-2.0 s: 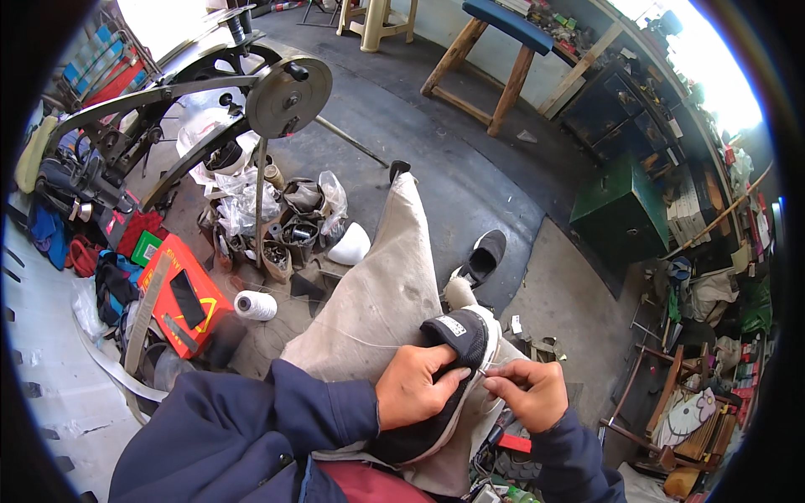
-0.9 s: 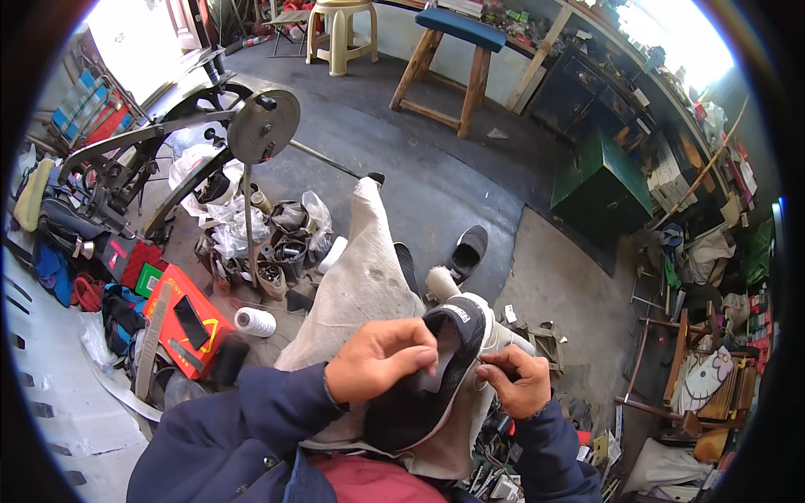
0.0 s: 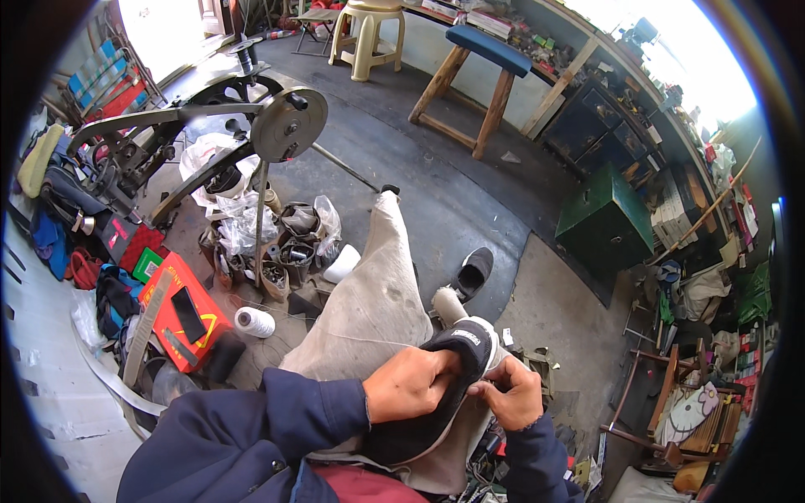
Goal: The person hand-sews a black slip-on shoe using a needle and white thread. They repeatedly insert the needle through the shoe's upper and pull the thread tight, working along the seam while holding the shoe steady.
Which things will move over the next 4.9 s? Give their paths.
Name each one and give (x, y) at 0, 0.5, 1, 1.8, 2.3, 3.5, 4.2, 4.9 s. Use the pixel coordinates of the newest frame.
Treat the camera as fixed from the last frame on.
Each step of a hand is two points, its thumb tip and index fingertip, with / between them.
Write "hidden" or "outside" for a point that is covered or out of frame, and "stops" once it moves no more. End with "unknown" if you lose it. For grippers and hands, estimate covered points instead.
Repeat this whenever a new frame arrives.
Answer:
sewing awl needle: (485, 380) (504, 392) (505, 408) (473, 388) (475, 380) (561, 410) (515, 398) (473, 415)
white sewing thread: (377, 343) (491, 383) (487, 392) (465, 357) (373, 335) (504, 374) (482, 374) (486, 395)
left hand: (451, 379)/(459, 371) (464, 388)/(464, 366) (459, 381)/(455, 352) (461, 368)/(465, 352) (379, 331)/(345, 345) (452, 353)/(447, 348) (467, 353)/(448, 349) (470, 359)/(454, 355)
right hand: (469, 387)/(491, 382) (503, 403)/(507, 393) (531, 417)/(506, 427) (445, 393)/(469, 400) (436, 387)/(468, 384) (575, 397)/(568, 381) (530, 394)/(503, 405) (467, 406)/(457, 419)

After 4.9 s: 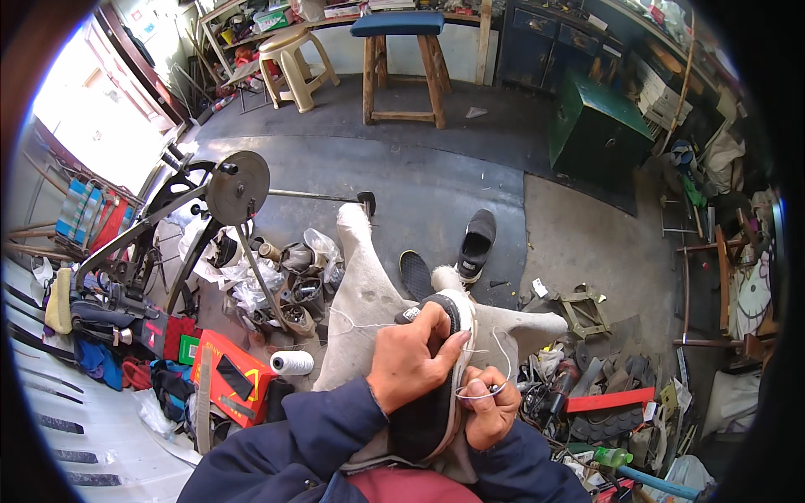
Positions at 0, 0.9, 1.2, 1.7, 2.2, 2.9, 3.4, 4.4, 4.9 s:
sewing awl needle: (483, 391) (483, 348) (479, 361) (470, 362) (467, 357) (471, 360) (558, 346) (457, 368) (459, 368)
white sewing thread: (501, 365) (386, 369) (398, 377) (357, 381) (349, 362) (283, 339) (477, 336) (462, 338) (462, 338)
left hand: (461, 334)/(443, 335) (380, 376)/(362, 390) (371, 354)/(371, 388) (368, 383)/(361, 416) (366, 384)/(365, 416) (231, 328)/(245, 338) (395, 384)/(392, 351) (434, 367)/(438, 344) (439, 367)/(445, 347)
right hand: (472, 384)/(468, 399) (442, 370)/(474, 356) (440, 363)/(476, 368) (439, 362)/(470, 369) (437, 359)/(468, 366) (445, 362)/(467, 361) (543, 347)/(539, 347) (464, 401)/(460, 370) (465, 399)/(459, 368)

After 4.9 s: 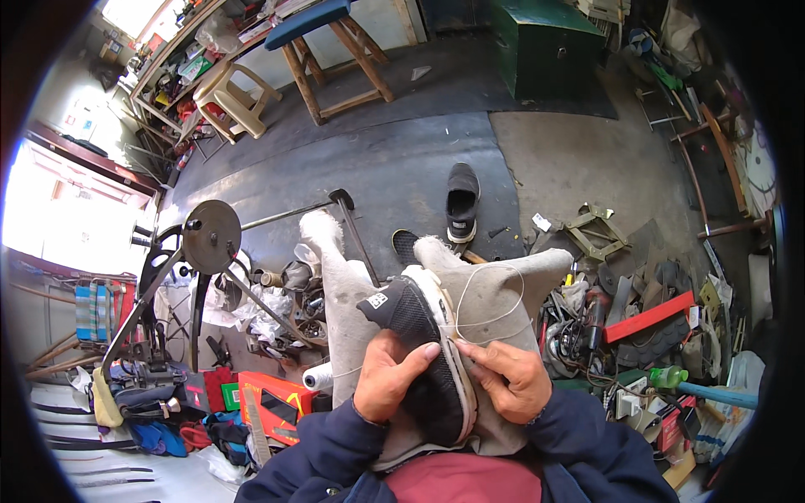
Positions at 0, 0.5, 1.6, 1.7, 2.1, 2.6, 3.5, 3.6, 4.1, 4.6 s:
black slip-on shoe with white sole: (428, 355) (435, 356) (463, 359) (458, 364) (488, 353) (479, 350) (463, 363) (466, 364) (471, 357) (461, 351)
sewing awl needle: (460, 342) (465, 332) (506, 313) (505, 313) hidden hidden hidden hidden hidden hidden
white sewing thread: (488, 297) (488, 297) (488, 297) (488, 297) (470, 285) (467, 270) (473, 272) (469, 275) (471, 271) (487, 277)
left hand: (436, 348)/(440, 324) (450, 344)/(455, 305) (474, 347)/(475, 327) (468, 351)/(465, 337) (422, 360)/(428, 364) (470, 327)/(474, 316) (474, 336)/(465, 327) (475, 331)/(465, 326) (459, 332)/(450, 328) (346, 337)/(358, 351)
right hand: (477, 371)/(458, 343) (494, 346)/(468, 332) (512, 317)/(506, 312) (512, 320)/(507, 313) (519, 320)/(514, 311) (505, 318)/(505, 313) (551, 331)/(534, 277) (536, 354)/(506, 286) (487, 331)/(505, 323) (477, 333)/(504, 315)

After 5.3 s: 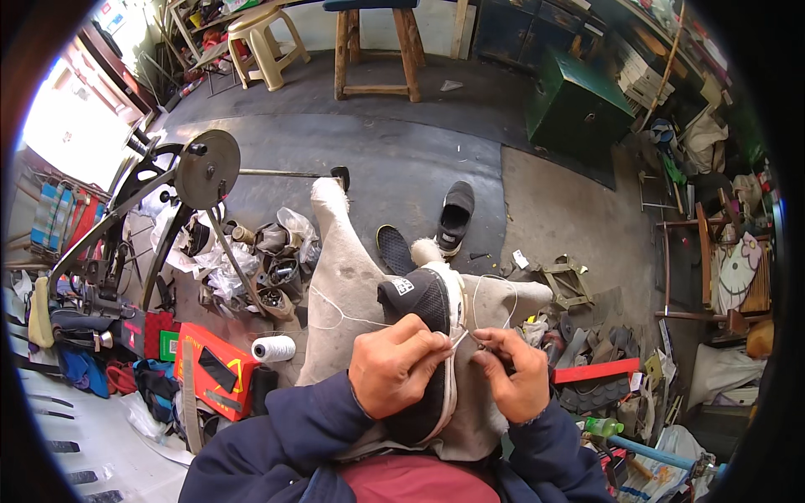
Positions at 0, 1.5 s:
sewing awl needle: (485, 347) (496, 333)
white sewing thread: (460, 337) (403, 339)
left hand: (442, 350)/(445, 342) (376, 318)/(397, 316)
right hand: (481, 355)/(478, 335) (465, 335)/(475, 334)

